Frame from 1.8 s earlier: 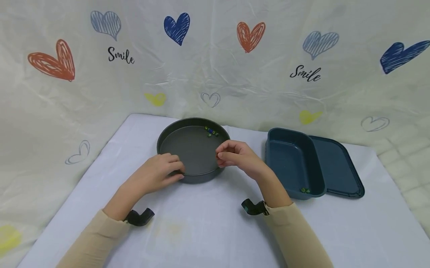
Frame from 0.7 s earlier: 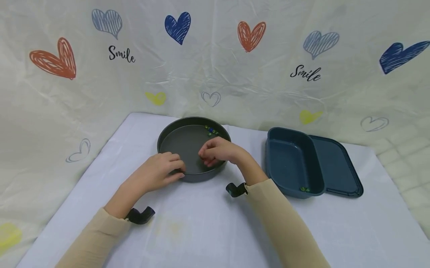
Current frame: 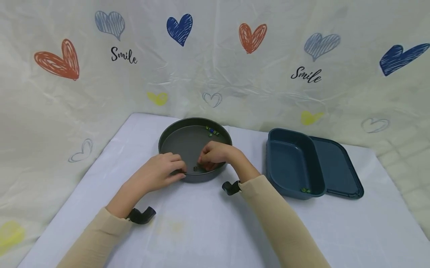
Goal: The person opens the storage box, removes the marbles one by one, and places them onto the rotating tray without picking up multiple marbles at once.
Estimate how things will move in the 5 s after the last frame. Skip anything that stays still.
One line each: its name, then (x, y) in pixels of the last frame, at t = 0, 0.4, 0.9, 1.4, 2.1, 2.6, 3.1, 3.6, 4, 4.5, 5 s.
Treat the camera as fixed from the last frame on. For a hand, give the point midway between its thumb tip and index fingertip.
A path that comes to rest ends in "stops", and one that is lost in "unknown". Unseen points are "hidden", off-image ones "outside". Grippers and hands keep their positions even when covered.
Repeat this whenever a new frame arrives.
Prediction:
red marble: (196, 169) (198, 157) (201, 142) (204, 127) stops
right hand: (206, 164) (208, 156) (242, 158) (279, 157) (292, 168) (293, 179) (296, 184) (297, 185) (296, 184) (292, 180) (291, 174)

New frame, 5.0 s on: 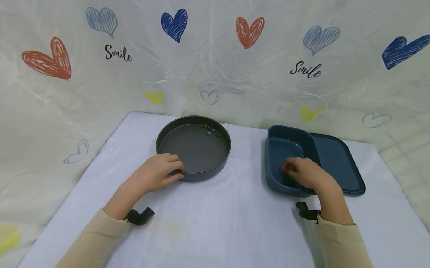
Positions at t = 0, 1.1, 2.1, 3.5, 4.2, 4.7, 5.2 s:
green glass marble: hidden (282, 170) (255, 157) (192, 158) (187, 167) (188, 150) (191, 127)
right hand: (290, 172) (289, 173) (266, 155) (205, 153) (201, 163) (199, 156) (218, 154)

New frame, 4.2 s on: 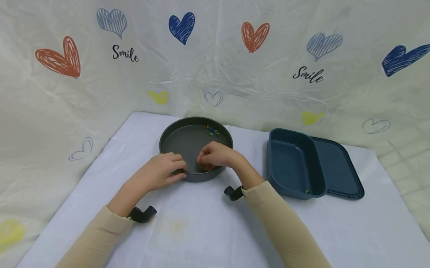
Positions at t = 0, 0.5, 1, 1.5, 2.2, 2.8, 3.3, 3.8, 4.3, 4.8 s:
green glass marble: (198, 165) (202, 145) (205, 126) stops
right hand: (204, 163) (203, 157) (222, 154) (263, 155) (292, 159) (295, 160) (294, 169) (292, 178) (293, 185) (292, 186)

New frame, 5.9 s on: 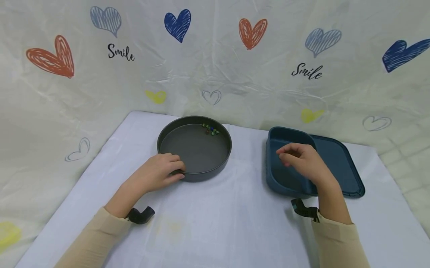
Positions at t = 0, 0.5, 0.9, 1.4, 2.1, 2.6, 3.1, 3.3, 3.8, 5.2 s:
green glass marble: (278, 155) (269, 154) (263, 155) (246, 156) (217, 155) (200, 158) (189, 159) hidden hidden hidden
right hand: (285, 155) (277, 152) (270, 154) (253, 155) (223, 154) (207, 158) (200, 161) (202, 152) (250, 152) (292, 175)

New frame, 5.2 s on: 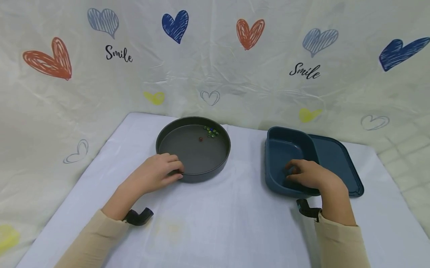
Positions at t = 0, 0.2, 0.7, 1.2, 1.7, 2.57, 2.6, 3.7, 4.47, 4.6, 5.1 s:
green glass marble: hidden hidden hidden hidden hidden (275, 169) (274, 169) (270, 162) (252, 158) (247, 157) (226, 157)
right hand: (291, 175) (291, 177) (290, 182) (286, 182) (282, 180) (280, 171) (280, 170) (276, 162) (258, 158) (252, 158) (231, 157)

